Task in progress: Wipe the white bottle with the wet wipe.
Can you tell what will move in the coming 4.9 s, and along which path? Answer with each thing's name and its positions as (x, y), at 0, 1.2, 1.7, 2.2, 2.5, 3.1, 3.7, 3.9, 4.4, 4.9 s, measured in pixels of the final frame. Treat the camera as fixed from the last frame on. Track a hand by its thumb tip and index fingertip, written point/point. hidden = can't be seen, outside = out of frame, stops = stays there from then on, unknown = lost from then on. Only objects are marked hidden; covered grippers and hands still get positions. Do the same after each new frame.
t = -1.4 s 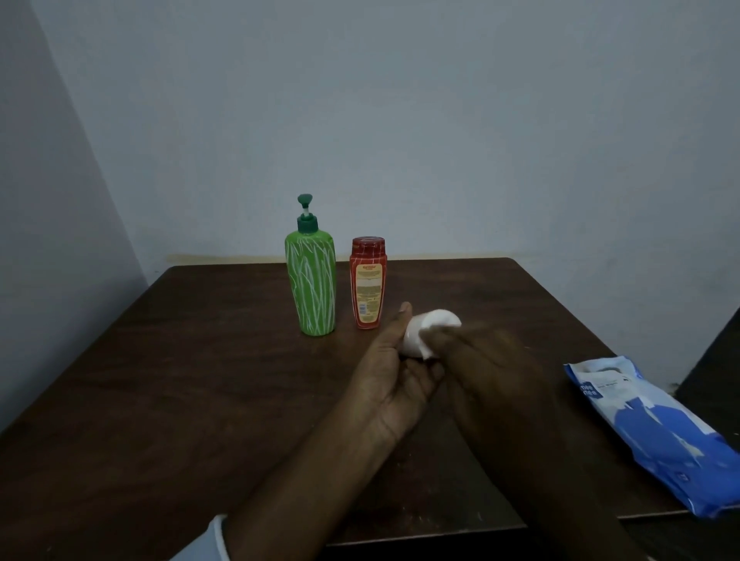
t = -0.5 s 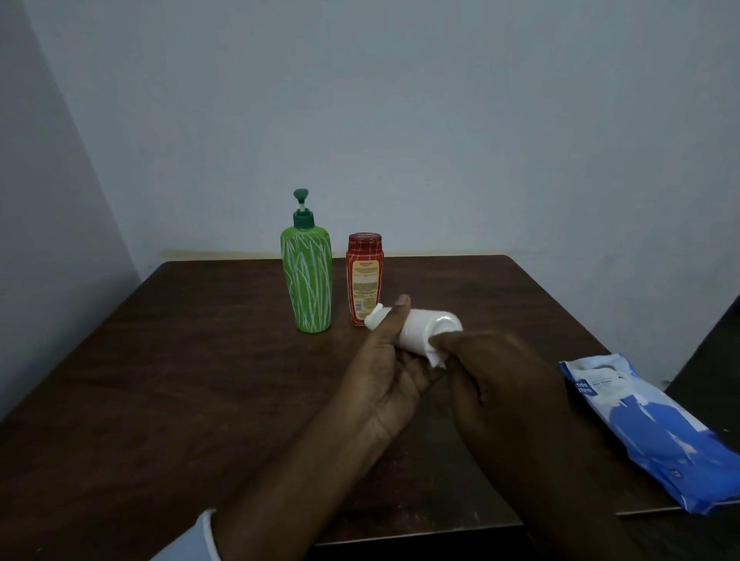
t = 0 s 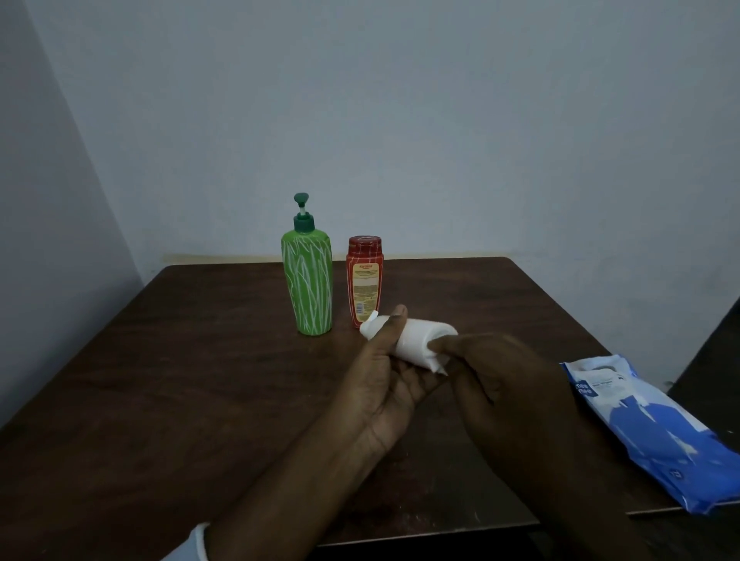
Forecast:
crumpled white wet wipe: (437, 363) (467, 349) (476, 334) (398, 291) (406, 293) (389, 298) (400, 285) (411, 278) (396, 286) (393, 289)
left hand: (413, 311)/(420, 320) (413, 333)/(416, 330) (432, 340)/(418, 312) (426, 357)/(417, 328) (425, 355)/(416, 330) (424, 352)/(416, 314) (426, 356)/(420, 321) (424, 358)/(416, 336) stops
right hand: (449, 357)/(438, 339) (489, 353)/(472, 331) (485, 334)/(483, 317) (412, 287)/(397, 278) (422, 298)/(411, 285) (390, 291)/(383, 286) (393, 286)/(401, 297) (410, 266)/(406, 272) (411, 277)/(396, 278) (404, 279)/(389, 279)

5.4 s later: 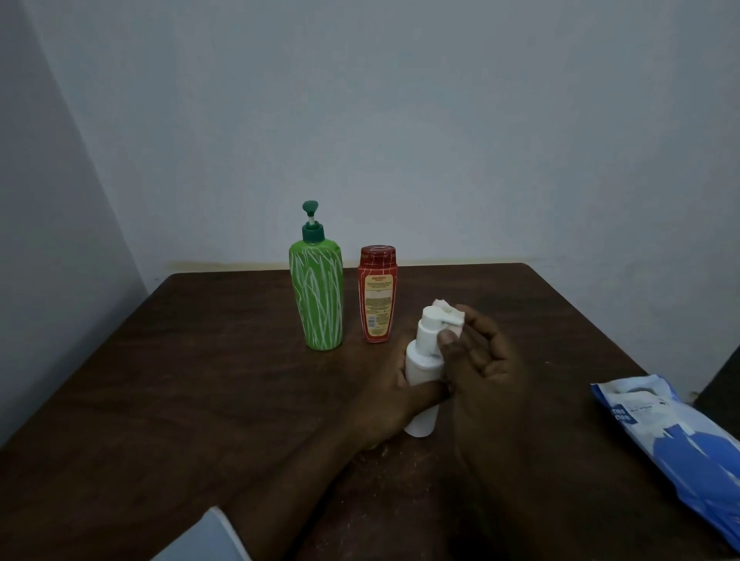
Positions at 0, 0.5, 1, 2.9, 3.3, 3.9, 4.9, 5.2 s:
white pump bottle: (424, 372) (430, 372) (438, 376) hidden (433, 374) (436, 370) (424, 338) (430, 314)
crumpled white wet wipe: (450, 316) (467, 337) (466, 340) hidden hidden (456, 350) (477, 367) (477, 370)
left hand: (450, 374)/(448, 329) (452, 385)/(445, 383) (453, 392)/(448, 351) unknown
right hand: (445, 336)/(458, 308) (463, 350)/(490, 338) (473, 332)/(467, 321) unknown

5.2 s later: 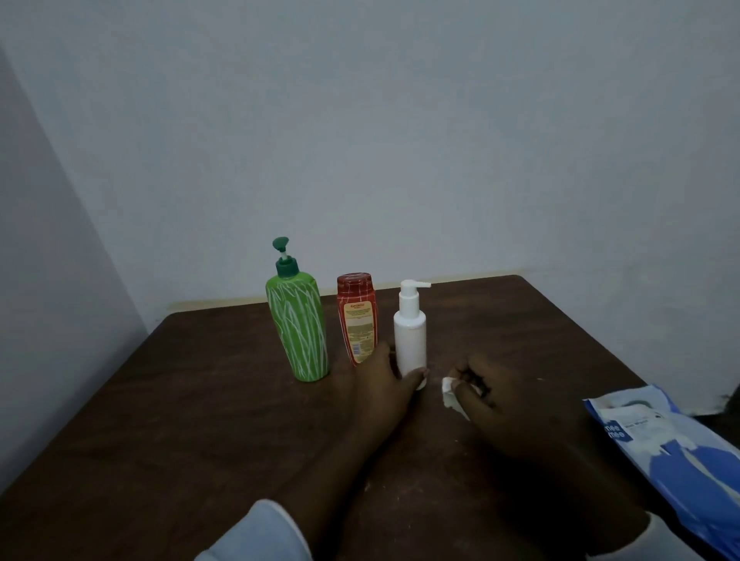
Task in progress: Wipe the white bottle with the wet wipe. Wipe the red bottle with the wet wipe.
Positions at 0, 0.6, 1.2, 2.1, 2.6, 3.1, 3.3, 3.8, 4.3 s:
white pump bottle: (410, 338) (413, 321) stops
red bottle with yellow label: (358, 319) (358, 319) (358, 319) (360, 325) (378, 350) (377, 465) (364, 478) (381, 460) (371, 451)
crumpled white wet wipe: (452, 394) (452, 397) (458, 386) (463, 384) (471, 367) (386, 413) (318, 458) (318, 501) (316, 488)
left hand: (423, 369)/(399, 344) (427, 349)/(403, 335) (417, 357)/(405, 352) (347, 288)/(373, 280) (348, 351)/(356, 311) (332, 529)/(310, 457) (335, 531)/(312, 468) (329, 525)/(312, 473) (329, 529)/(311, 482)
right hand: (452, 382)/(456, 383) (457, 383)/(464, 392) (461, 376)/(463, 378) (466, 373)/(468, 375) (475, 356)/(472, 352) (403, 420)/(385, 401) (344, 473)/(324, 451) (353, 550)/(312, 511) (342, 526)/(309, 495)

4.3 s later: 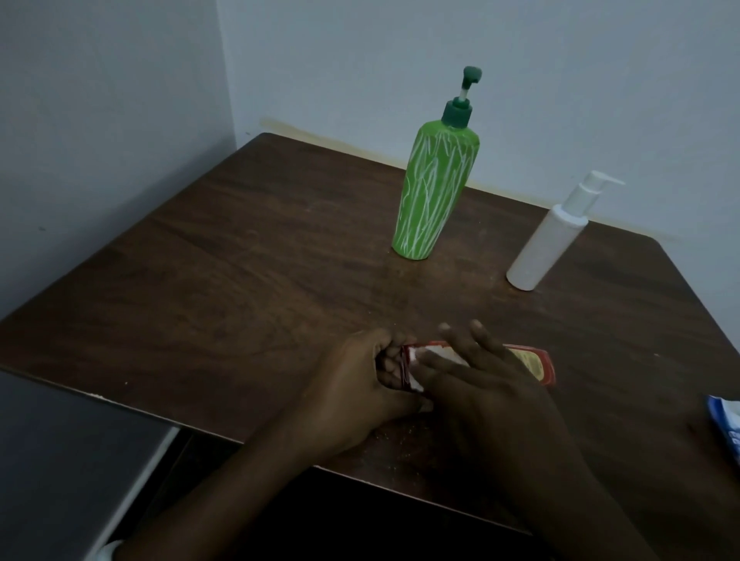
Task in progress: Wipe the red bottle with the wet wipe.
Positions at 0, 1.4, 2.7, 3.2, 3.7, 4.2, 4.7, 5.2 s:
red bottle with yellow label: (468, 350) (426, 378) (469, 352) (472, 374) (472, 376) (475, 375) (470, 371) (474, 365)
crumpled white wet wipe: (423, 362) (424, 352) (435, 383) (486, 340) (538, 353) (532, 350) (519, 345) (550, 356)
left hand: (422, 401)/(413, 354) (428, 408)/(416, 360) (431, 403)/(418, 352) (425, 410)/(424, 349) (422, 410)/(424, 356) (422, 413)/(422, 354) (425, 414)/(420, 358) (431, 411)/(424, 341)
right hand: (441, 406)/(417, 366) (434, 377)/(423, 350) (439, 402)/(426, 397) (481, 355)/(476, 325) (533, 366)/(526, 333) (535, 355)/(530, 326) (528, 354)/(516, 322) (558, 367)/(544, 345)

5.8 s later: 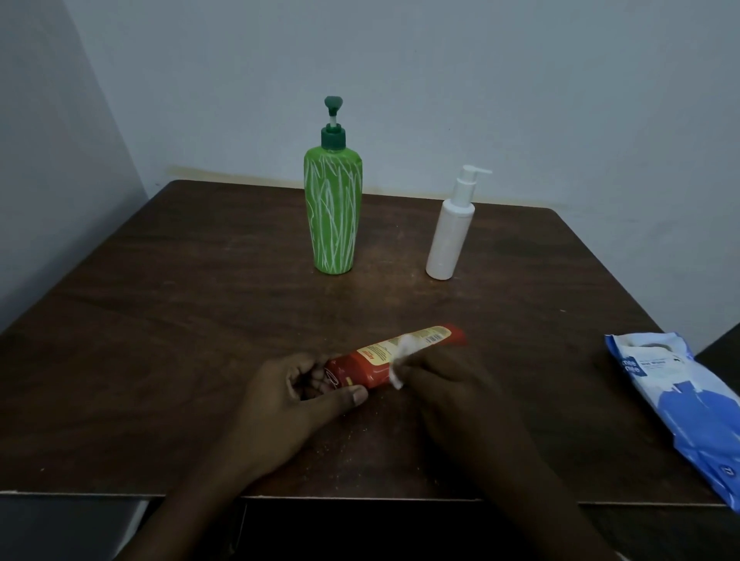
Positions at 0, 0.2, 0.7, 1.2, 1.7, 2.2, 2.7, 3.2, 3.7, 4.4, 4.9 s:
red bottle with yellow label: (391, 352) (401, 348) (403, 348) (398, 362) (398, 366) (400, 365) (401, 363) (388, 366) (361, 374) (405, 350) (372, 370)
crumpled white wet wipe: (400, 359) (374, 363) (376, 356) (466, 337) (443, 342) (434, 335) (438, 336) (397, 341) (369, 347) (348, 358) (372, 339)
left hand: (362, 390)/(343, 385) (361, 390)/(347, 386) (363, 387)/(341, 390) (365, 397)/(355, 382) (368, 417)/(351, 355) (362, 416)/(350, 353) (364, 412)/(353, 349) (356, 411)/(342, 364) (354, 410)/(336, 370) (351, 408)/(336, 360) (356, 413)/(338, 366)
right hand: (406, 413)/(391, 379) (384, 428)/(367, 391) (377, 407)/(366, 388) (460, 349)/(455, 333) (440, 358)/(432, 343) (433, 357)/(425, 330) (441, 367)/(439, 332) (423, 375)/(417, 330) (380, 371)/(368, 320) (359, 390)/(339, 340) (377, 373)/(370, 319)

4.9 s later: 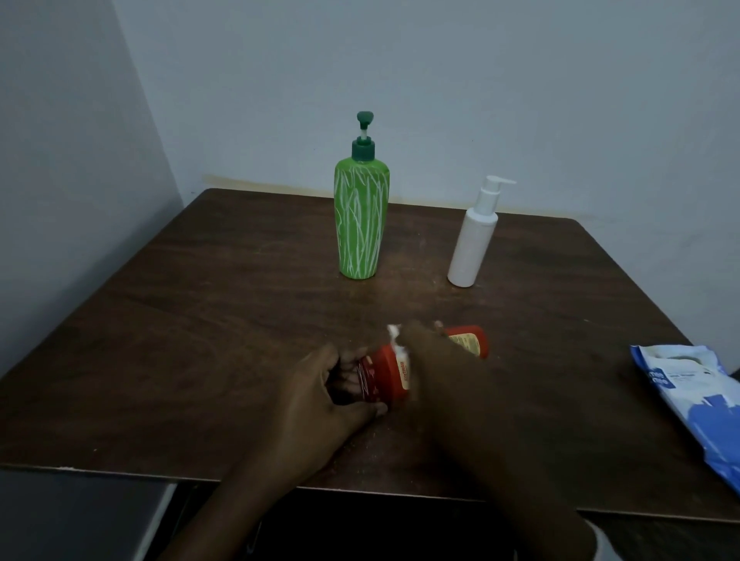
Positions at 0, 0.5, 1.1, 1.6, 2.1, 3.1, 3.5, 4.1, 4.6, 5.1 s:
red bottle with yellow label: (397, 370) (416, 360) (412, 366) (400, 365) (372, 364) (420, 348) (417, 360) (420, 358) (411, 364) (442, 335)
crumpled white wet wipe: (397, 341) (426, 333) (433, 341) (393, 337) (358, 331) (415, 330) (437, 330) (471, 326) (404, 336) (377, 332)
left hand: (381, 412)/(365, 365) (384, 409)/(366, 345) (383, 371)/(351, 396) (360, 351)/(359, 362) (375, 394)/(359, 349) (362, 396)/(363, 348) (378, 407)/(367, 357) (377, 404)/(368, 346) (381, 407)/(369, 359) (378, 401)/(367, 344)
right hand: (402, 374)/(395, 322) (431, 353)/(423, 328) (451, 354)/(433, 345) (403, 344)/(393, 325) (365, 346)/(344, 298) unknown

